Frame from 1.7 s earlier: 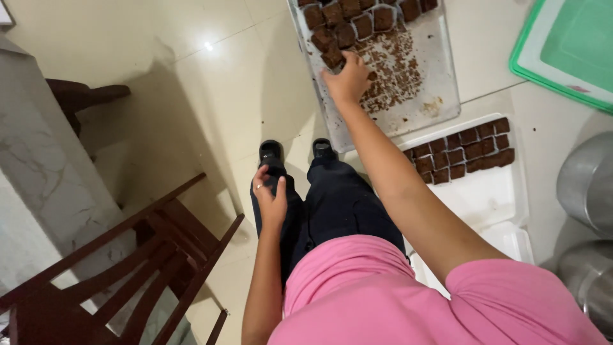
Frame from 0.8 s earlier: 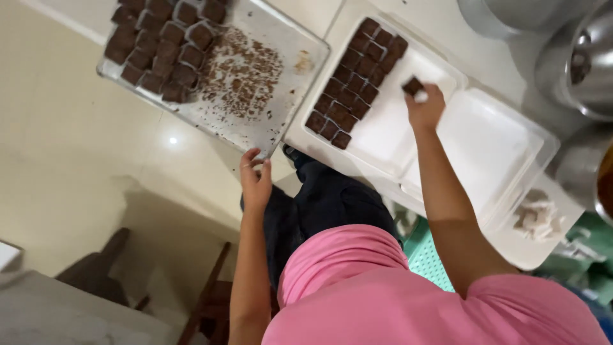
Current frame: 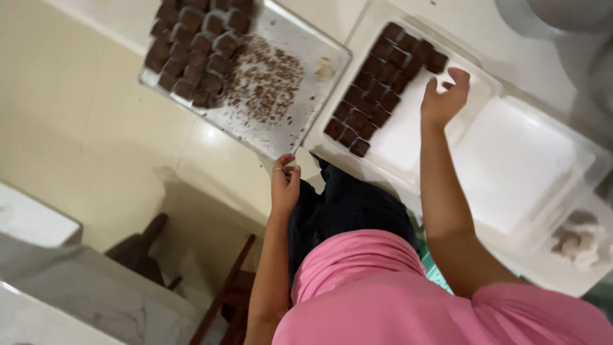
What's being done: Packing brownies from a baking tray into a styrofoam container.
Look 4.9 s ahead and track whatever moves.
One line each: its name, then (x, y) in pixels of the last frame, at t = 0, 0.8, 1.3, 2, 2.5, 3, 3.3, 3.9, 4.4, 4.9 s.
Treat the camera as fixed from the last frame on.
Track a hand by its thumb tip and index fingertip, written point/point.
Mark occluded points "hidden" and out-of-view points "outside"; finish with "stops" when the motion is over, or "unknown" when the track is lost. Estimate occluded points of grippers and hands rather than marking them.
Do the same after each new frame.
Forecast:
square chocolate brownie: hidden outside outside (353, 62) (427, 96) (428, 86) (417, 88) stops
square chocolate brownie: (238, 21) (238, 21) (238, 21) (238, 21) (238, 21) (238, 21) (276, 44) (345, 87) (412, 128) (408, 103)
left hand: (296, 167)/(290, 155) (254, 210)/(248, 203) (252, 204)/(246, 197) (264, 194)/(257, 185) (294, 188)/(289, 176) (286, 193)/(282, 184) (260, 207)/(256, 198) (251, 218)/(246, 212) (268, 196)/(264, 185) (285, 202)/(282, 191)
right hand: (432, 79)/(445, 74) (230, 0)/outside outside (339, 68)/(355, 51) (416, 100)/(431, 102) (423, 94)/(442, 84) (266, 53)/(269, 29) (243, 24)/(249, 12) (400, 136)/(415, 134) (398, 116)/(415, 112)

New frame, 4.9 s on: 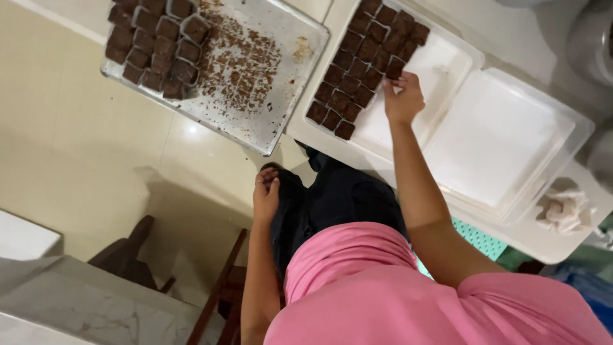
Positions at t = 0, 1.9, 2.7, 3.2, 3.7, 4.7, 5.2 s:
square chocolate brownie: (395, 68) hidden (380, 82) stops
square chocolate brownie: hidden hidden (294, 71) (386, 110) (381, 91) hidden hidden
square chocolate brownie: hidden hidden hidden hidden hidden (172, 50) (168, 68)
left hand: (275, 179)/(271, 169) (239, 201)/(234, 196) (246, 190)/(240, 182) (267, 181)/(265, 172) (272, 188)/(268, 180) (226, 233)/(224, 231) (219, 229)/(215, 225)

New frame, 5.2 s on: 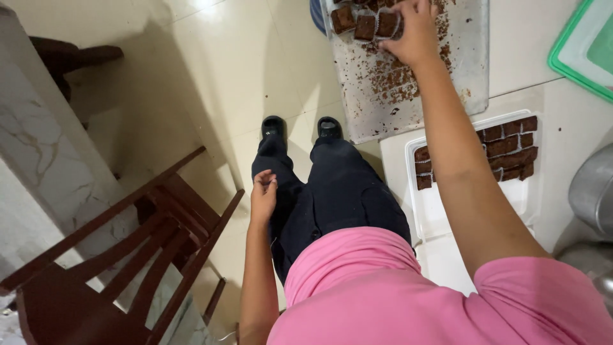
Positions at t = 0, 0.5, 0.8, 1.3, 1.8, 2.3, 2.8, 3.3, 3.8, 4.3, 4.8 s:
square chocolate brownie: (388, 24) (443, 138) (446, 225) (452, 192) (437, 201) stops
square chocolate brownie: (365, 27) (365, 27) (365, 27) (365, 27) (354, 38) (346, 46) (388, 181) (406, 194) (415, 198) stops
square chocolate brownie: (343, 19) (343, 19) (343, 19) (343, 19) (343, 19) (343, 19) (343, 19) (343, 19) (343, 19) (343, 19) (310, 37)
left hand: (273, 180)/(270, 172) (290, 170)/(289, 161) (317, 170)/(318, 161) (320, 181)/(321, 172) (286, 189)/(284, 180) (236, 236)/(233, 230) (261, 183)/(259, 176) (324, 170)/(329, 157) (299, 184)/(301, 174) (298, 112)/(288, 90) (318, 53)/(302, 30)
right hand: (380, 49)/(397, 7) (433, 146)/(457, 137) (442, 230)/(463, 231) (447, 202)/(470, 204) (372, 115)/(394, 93) (337, 64)/(350, 33) (376, 196)/(398, 184) (407, 221)/(423, 210) (417, 220)/(435, 219) (413, 212)/(444, 214) (421, 219)/(456, 221)

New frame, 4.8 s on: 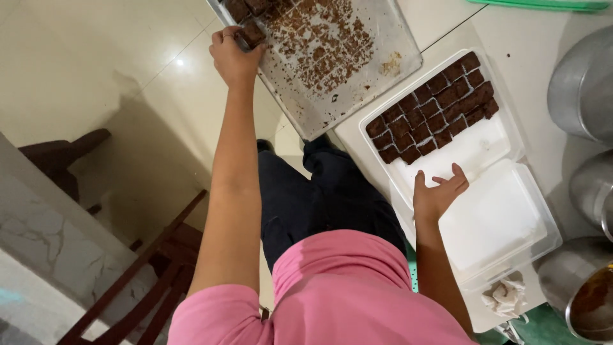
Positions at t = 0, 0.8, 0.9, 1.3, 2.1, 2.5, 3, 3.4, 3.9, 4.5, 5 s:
square chocolate brownie: (251, 34) (352, 174) (357, 186) (403, 202) (412, 173) (412, 171) (402, 167) stops
pair of chocolate brownies: hidden hidden hidden hidden hidden hidden hidden hidden (241, 11) (252, 35) (332, 124)
left hand: (262, 47)/(238, 30) (355, 193)/(357, 170) (361, 207)/(364, 184) (399, 238)/(418, 207) (375, 217)/(375, 186) (376, 212)/(372, 183) (371, 207)/(366, 180) (319, 165)/(313, 147) (253, 35)/outside (271, 51)/(242, 14) (349, 150)/(337, 110)
right hand: (418, 173)/(455, 164) (363, 193)/(368, 164) (369, 210)/(372, 187) (411, 233)/(424, 217) (424, 207)/(440, 188) (424, 193)/(443, 192) (427, 191)/(453, 185) (433, 190)/(455, 181) (434, 182)/(457, 174) (430, 178)/(449, 169) (367, 160)/(379, 144)

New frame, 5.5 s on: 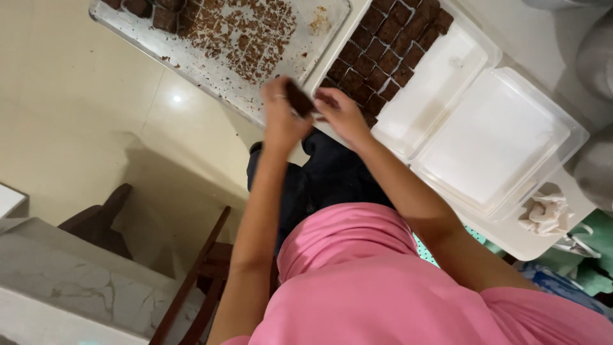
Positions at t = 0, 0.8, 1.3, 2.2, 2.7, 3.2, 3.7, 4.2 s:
pair of chocolate brownies: (299, 99) (392, 125) (387, 119) (382, 106) stops
pair of chocolate brownies: hidden hidden hidden outside outside outside outside (343, 55)
left hand: (307, 111)/(287, 76) (396, 119)/(424, 100) (335, 117)/(326, 79) (186, 6)/outside outside outside outside (344, 75)/(339, 13)
right hand: (317, 102)/(315, 93) (407, 119)/(407, 113) (404, 124)/(411, 114) (409, 98)/(412, 95) (404, 77)/(412, 68) (394, 56)/(404, 42) (384, 45)/(394, 28) (358, 50)/(365, 16)

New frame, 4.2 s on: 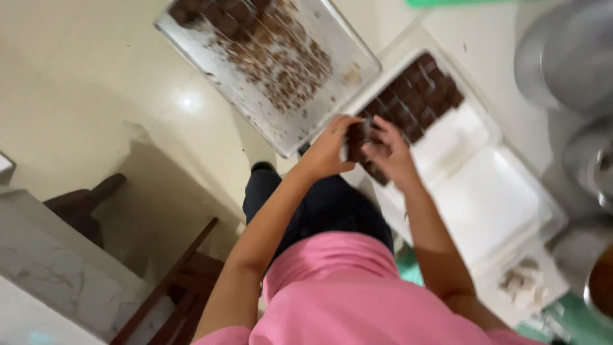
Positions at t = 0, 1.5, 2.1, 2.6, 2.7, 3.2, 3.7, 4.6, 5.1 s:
pair of chocolate brownies: (356, 141) (417, 160) (411, 155) stops
square chocolate brownie: (175, 13) (175, 13) (175, 13) (175, 13) (170, 10) (179, 10) (180, 30) (423, 106) (474, 141)
left hand: (355, 166)/(358, 120) (376, 181)/(377, 146) (228, 124)/(223, 113) (166, 35)/(136, 1) (168, 20)/outside (171, 13)/outside (174, 27)/outside (421, 106)/(429, 73) (481, 142)/(489, 124)
right hand: (370, 147)/(380, 120) (429, 169)/(441, 166) (422, 168)/(421, 160) (417, 153)/(430, 147) (417, 150)/(429, 141) (408, 143)/(419, 134) (405, 139)/(413, 129) (446, 121)/(436, 112) (494, 143)/(481, 136)

